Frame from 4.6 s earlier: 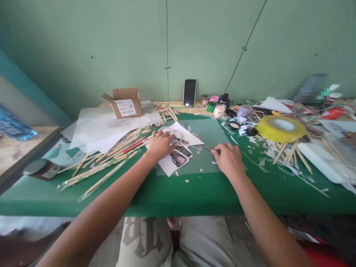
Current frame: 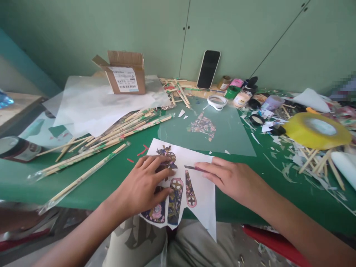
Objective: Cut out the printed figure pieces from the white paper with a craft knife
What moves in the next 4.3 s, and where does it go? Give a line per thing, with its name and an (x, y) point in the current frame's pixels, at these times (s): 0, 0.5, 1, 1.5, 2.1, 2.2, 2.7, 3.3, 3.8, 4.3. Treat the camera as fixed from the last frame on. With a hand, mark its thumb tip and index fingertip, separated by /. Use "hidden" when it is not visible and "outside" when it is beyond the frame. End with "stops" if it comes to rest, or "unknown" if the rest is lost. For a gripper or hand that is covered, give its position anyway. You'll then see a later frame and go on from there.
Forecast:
white paper sheet with printed figures: (181, 185) (180, 185) (180, 186) (186, 188) (190, 197) (193, 186) (188, 185) (185, 186) stops
red craft knife: (199, 170) (195, 169) (230, 188) (222, 168) (225, 168) (225, 164) (223, 165) (197, 163) (224, 168) (229, 148)
left hand: (169, 186)/(173, 176) (164, 185)/(183, 173) (164, 185)/(182, 173) (190, 192)/(189, 172) (194, 163)/(195, 131) (196, 154)/(193, 135) (188, 190)/(190, 171) (188, 194)/(191, 169) (186, 191)/(191, 168) (185, 191)/(189, 170)
right hand: (205, 171)/(196, 164) (206, 172)/(206, 177) (238, 193)/(240, 197) (220, 175)/(224, 177) (215, 172)/(216, 179) (215, 168)/(217, 175) (224, 168)/(227, 177) (201, 163)/(207, 166) (230, 170)/(239, 177) (225, 145)/(211, 141)

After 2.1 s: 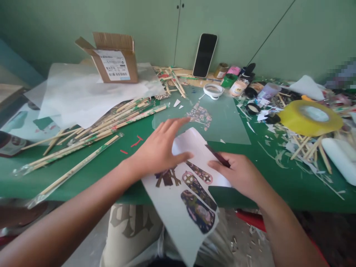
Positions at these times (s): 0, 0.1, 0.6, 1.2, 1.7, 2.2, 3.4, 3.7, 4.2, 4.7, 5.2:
white paper sheet with printed figures: (184, 185) (187, 176) (182, 175) (179, 175) (177, 174) (178, 175) (177, 175) (177, 175) (177, 174) (189, 181) (187, 180)
red craft knife: (219, 157) (219, 153) (217, 153) (192, 153) (218, 157) (223, 136) (188, 153) (195, 153) (229, 153) (187, 158) (186, 159)
left hand: (187, 153)/(189, 120) (190, 144)/(188, 124) (182, 179)/(185, 161) (182, 183)/(185, 159) (180, 180)/(185, 158) (179, 180)/(183, 160) (180, 181)/(184, 158) (180, 181)/(184, 157) (183, 179)/(183, 156) (181, 180)/(187, 164) (181, 183)/(188, 164)
right hand: (209, 161)/(210, 168) (209, 158)/(211, 164) (217, 157)/(221, 165) (196, 153)/(202, 156) (224, 158)/(233, 166) (219, 133)/(205, 130) (190, 153)/(198, 155) (197, 153)/(205, 156) (229, 155)/(237, 162) (191, 160)/(197, 164) (192, 162)/(197, 167)

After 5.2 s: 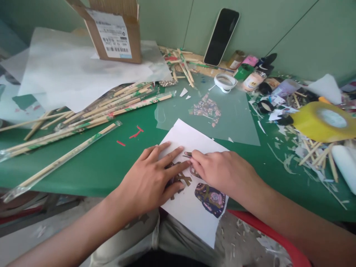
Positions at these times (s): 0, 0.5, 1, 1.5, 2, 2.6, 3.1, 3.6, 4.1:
white paper sheet with printed figures: (190, 179) (191, 176) (193, 175) (193, 175) (193, 180) (189, 176) (181, 163) stops
red craft knife: (189, 156) (202, 157) (215, 162) (238, 171) (206, 178) (231, 185) (202, 163) (199, 165) (213, 170)
left hand: (183, 183)/(192, 162) (182, 180)/(191, 162) (182, 179)/(191, 162) (183, 179)/(191, 158) (186, 170)/(185, 154) (175, 154)/(176, 130) (180, 179)/(195, 173) (179, 179)/(195, 171) (179, 178)/(195, 170)
right hand: (196, 160)/(201, 165) (211, 163)/(217, 170) (222, 166)/(226, 172) (241, 174)/(250, 184) (211, 177)/(215, 186) (219, 185)/(224, 178) (208, 166)/(213, 174) (206, 167)/(214, 175) (219, 171)/(225, 178)

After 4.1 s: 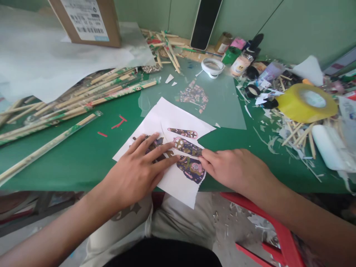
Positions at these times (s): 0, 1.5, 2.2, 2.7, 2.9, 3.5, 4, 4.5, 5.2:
white paper sheet with printed figures: (167, 150) (166, 150) (167, 156) (167, 157) (169, 156) (166, 154) (165, 153) (169, 155) (168, 154)
red craft knife: (199, 156) (208, 147) (210, 149) (211, 149) (209, 148) (213, 140) (213, 139) (205, 148) (206, 154)
left hand: (164, 167)/(180, 158) (150, 174)/(169, 176) (151, 179)/(179, 165) (150, 184)/(176, 166) (162, 184)/(172, 156) (169, 159)/(170, 126) (167, 151)/(170, 126) (153, 135)/(166, 122) (161, 136)/(172, 124)
right hand: (204, 157)/(210, 163) (195, 154)/(203, 156) (196, 155)/(195, 153) (198, 153)/(197, 153) (195, 153)/(195, 152) (199, 143)/(197, 143) (199, 142)/(197, 141) (193, 154)/(193, 151) (194, 158)/(193, 154)

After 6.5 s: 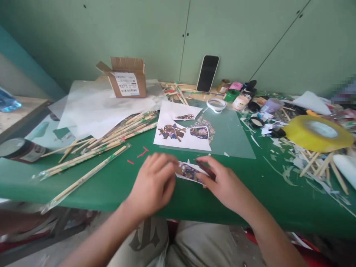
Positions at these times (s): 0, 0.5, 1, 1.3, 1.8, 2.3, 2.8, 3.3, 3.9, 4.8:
red craft knife: (206, 168) (206, 134) (215, 108) (199, 114) (221, 110) (227, 106) (210, 173) (209, 175) stops
small printed paper cutout: (190, 172) (195, 170) (207, 158) (205, 158) (206, 158) (207, 166) (200, 179) stops
thin white tape roll: (216, 104) (216, 104) (212, 103) (187, 112) (190, 111) stops
thin white tape roll: (216, 108) (216, 108) (216, 108) (216, 108) (217, 109) (219, 108) (224, 109) stops
left hand: (174, 168)/(180, 166) (190, 191)/(194, 175) (201, 170)/(203, 164) (200, 172)/(203, 165) (204, 174)/(204, 163) (209, 186)/(211, 173) (214, 208)/(215, 190) (212, 207)/(218, 190) (212, 207)/(216, 189) (210, 206)/(215, 188)
right hand: (197, 172)/(194, 165) (202, 134)/(202, 136) (212, 111)/(213, 109) (196, 118)/(195, 112) (216, 115)/(215, 112) (219, 106)/(219, 112) (212, 173)/(220, 183) (211, 178)/(220, 186) stops

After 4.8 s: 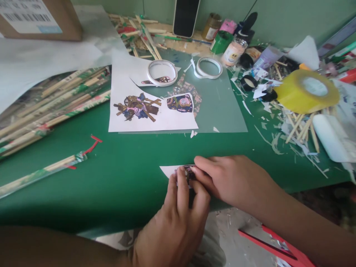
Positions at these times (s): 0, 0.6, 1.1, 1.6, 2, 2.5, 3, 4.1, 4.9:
red craft knife: (192, 165) (192, 165) (194, 165) (196, 165) (198, 165) (201, 165) (203, 166) (205, 167) (210, 168)
small printed paper cutout: (184, 175) (183, 174) (184, 174) (185, 175) (185, 175) (187, 175) (188, 174) stops
right hand: (195, 170)/(207, 177) (197, 171)/(208, 179) (201, 174)/(210, 179) (202, 172)/(212, 178) (204, 172)/(214, 178) (207, 172)/(217, 179) (208, 172)/(219, 179) (211, 173)/(219, 179) (213, 173)/(224, 181)

